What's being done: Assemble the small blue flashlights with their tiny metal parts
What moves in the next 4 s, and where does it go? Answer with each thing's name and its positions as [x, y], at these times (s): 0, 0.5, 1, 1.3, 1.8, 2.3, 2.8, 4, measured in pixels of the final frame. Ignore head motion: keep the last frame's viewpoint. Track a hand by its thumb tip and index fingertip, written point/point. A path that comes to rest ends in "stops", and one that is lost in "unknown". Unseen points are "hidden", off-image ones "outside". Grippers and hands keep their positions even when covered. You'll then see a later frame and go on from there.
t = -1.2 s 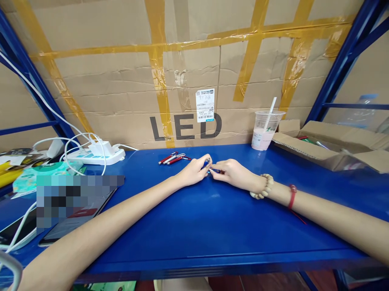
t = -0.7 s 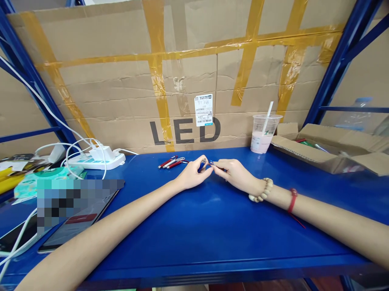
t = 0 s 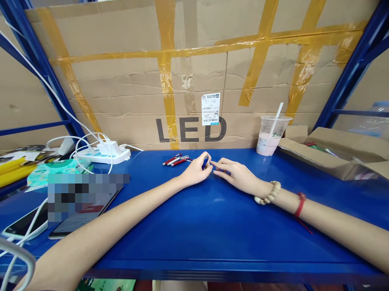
left hand: [213, 166]/[209, 166] [213, 163]/[211, 167] [215, 164]/[212, 168] [217, 165]/[213, 169] [219, 168]/[212, 174] [215, 164]/[212, 166] [212, 165]/[208, 168] [213, 166]/[215, 162]
right hand: [215, 173]/[207, 166] [216, 172]/[215, 173] [217, 171]/[217, 174] [217, 170]/[219, 175] [218, 165]/[216, 166] [218, 166]/[215, 165] [218, 168]/[218, 168] [221, 169]/[219, 168]

